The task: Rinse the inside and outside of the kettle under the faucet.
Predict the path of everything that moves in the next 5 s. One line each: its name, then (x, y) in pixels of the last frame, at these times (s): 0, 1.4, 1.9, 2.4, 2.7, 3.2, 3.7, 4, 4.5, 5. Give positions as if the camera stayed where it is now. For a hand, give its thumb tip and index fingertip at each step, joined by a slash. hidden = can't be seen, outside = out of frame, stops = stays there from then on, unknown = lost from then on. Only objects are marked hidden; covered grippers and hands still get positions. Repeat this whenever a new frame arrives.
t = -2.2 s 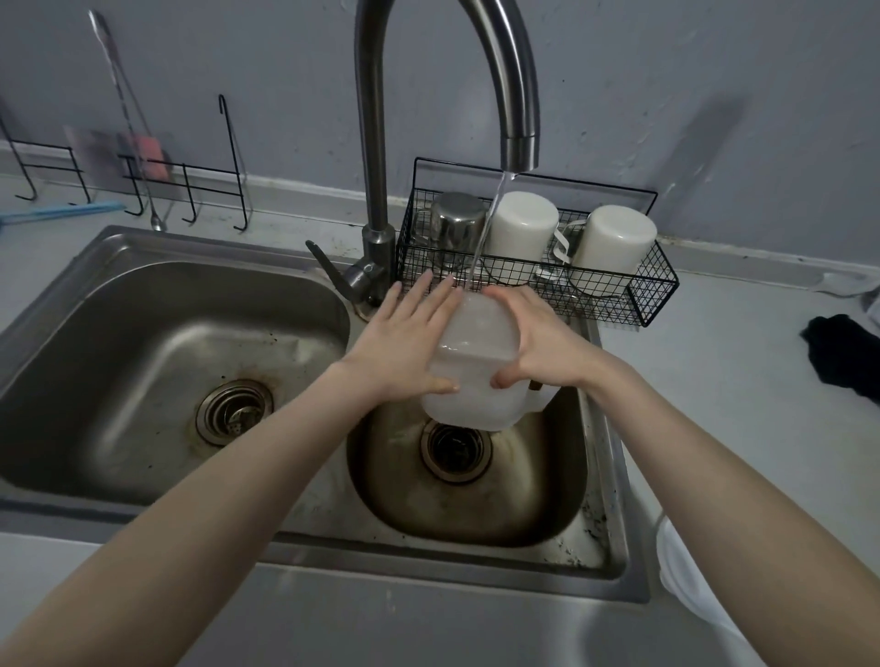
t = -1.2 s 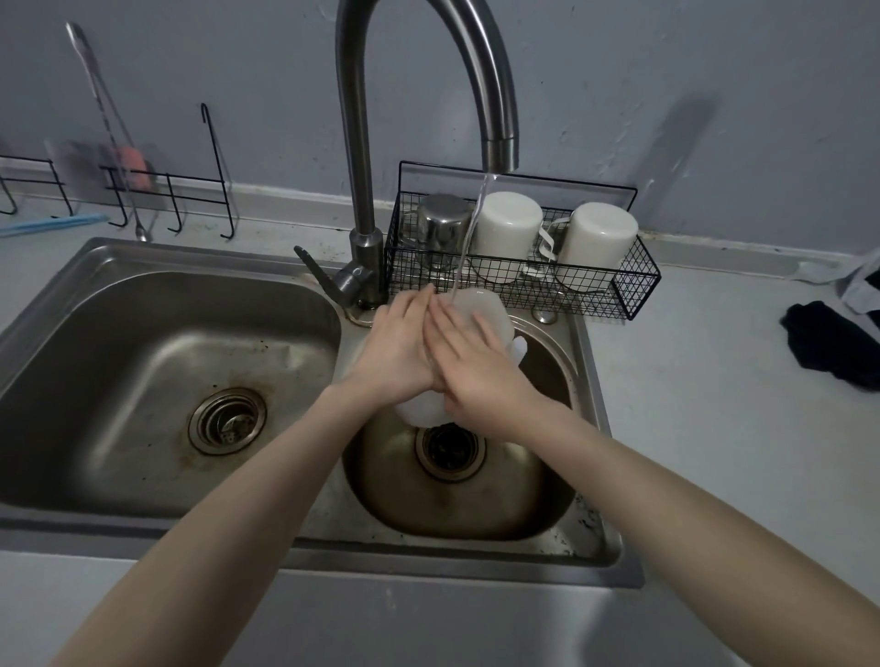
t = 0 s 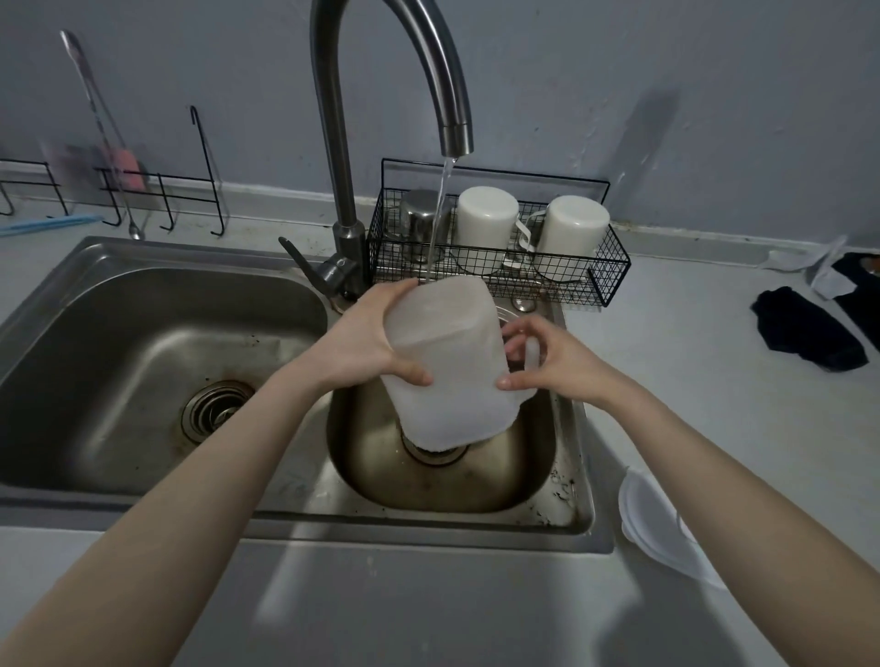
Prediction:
translucent white plastic kettle: (451, 363) (454, 363) (450, 357) (488, 326) (504, 323) (521, 330) (488, 320) (514, 318) (590, 325) (697, 314)
left hand: (431, 377)/(418, 276) (309, 258)/(285, 255) (323, 267)/(283, 242) (411, 353)/(378, 272) (455, 389)/(423, 300) (506, 373)/(451, 263) (464, 349)/(411, 317) (467, 360)/(437, 330) (563, 357)/(523, 287) (666, 335)/(618, 274)
right hand: (496, 391)/(499, 336) (468, 390)/(483, 301) (463, 381)/(476, 295) (468, 350)/(455, 250) (468, 358)/(422, 260) (483, 370)/(443, 253) (558, 341)/(592, 317) (578, 346)/(534, 318) (603, 355)/(629, 290) (680, 349)/(741, 287)

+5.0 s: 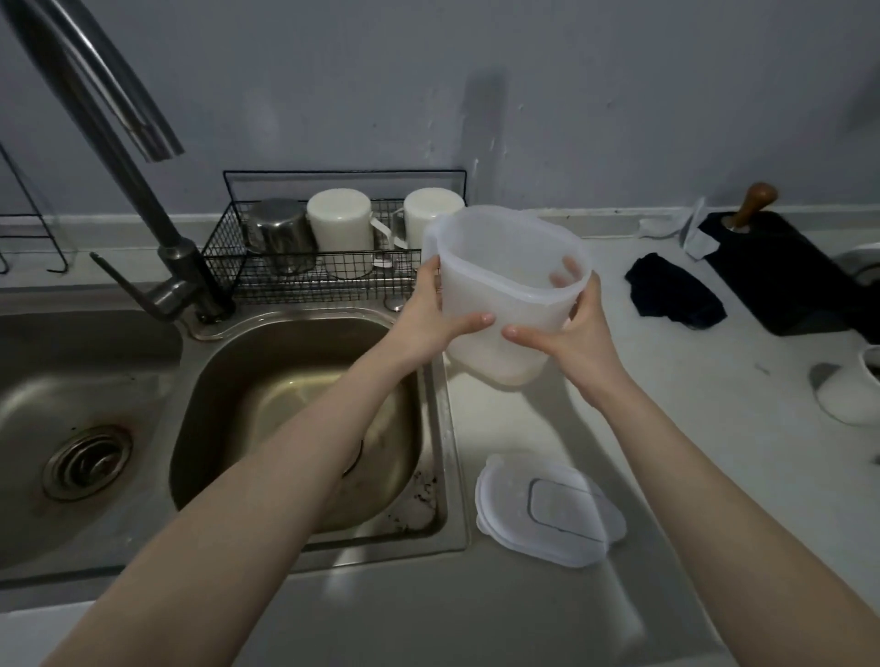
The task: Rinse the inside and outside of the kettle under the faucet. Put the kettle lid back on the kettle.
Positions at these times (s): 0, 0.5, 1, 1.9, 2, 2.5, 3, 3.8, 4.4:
translucent white plastic kettle: (507, 294) (524, 301) (513, 311) (509, 320) stops
white oval kettle lid: (547, 510) (547, 510) (547, 510) (531, 510) (526, 499) (410, 374) (361, 239) (516, 256) (521, 272)
left hand: (488, 319)/(448, 262) (489, 333)/(473, 257) (471, 336)/(469, 265) (509, 541)/(527, 441) (507, 531)/(525, 431) (388, 385)/(378, 344) (321, 196)/(300, 149) (500, 223)/(481, 225) (503, 245)/(488, 249)
right hand: (501, 332)/(560, 261) (493, 347)/(568, 294) (494, 363)/(559, 310) (537, 556)/(530, 442) (532, 546)/(530, 433) (379, 429)/(447, 326) (402, 251)/(418, 190) (545, 248)/(543, 267) (547, 259)/(549, 273)

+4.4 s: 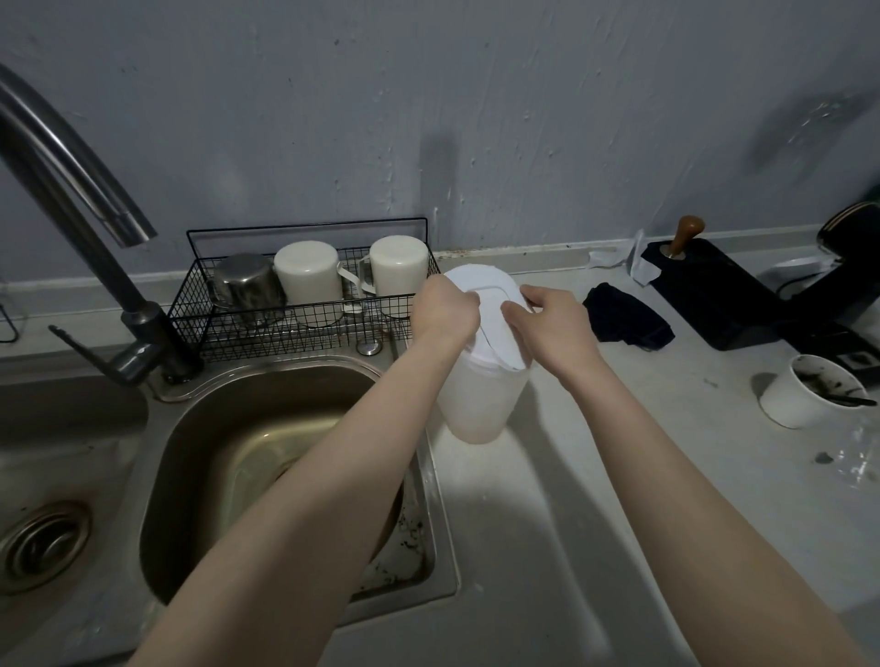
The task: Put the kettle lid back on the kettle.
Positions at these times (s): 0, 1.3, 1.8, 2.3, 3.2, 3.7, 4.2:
translucent white plastic kettle: (483, 374) (483, 374) (483, 374) (483, 374) (518, 347) (531, 267) (508, 263)
white oval kettle lid: (487, 316) (488, 320) (486, 321) (492, 321) (528, 304) (536, 225) (509, 233)
left hand: (469, 293)/(454, 296) (476, 294)/(478, 265) (470, 299)/(477, 271) (466, 300)/(451, 259) (494, 404)/(459, 311) (524, 326)/(488, 276) (499, 312)/(470, 267)
right hand: (509, 304)/(512, 316) (491, 290)/(497, 262) (492, 291)/(496, 260) (516, 286)/(532, 254) (489, 369)/(560, 330) (501, 283)/(568, 253) (481, 284)/(540, 254)

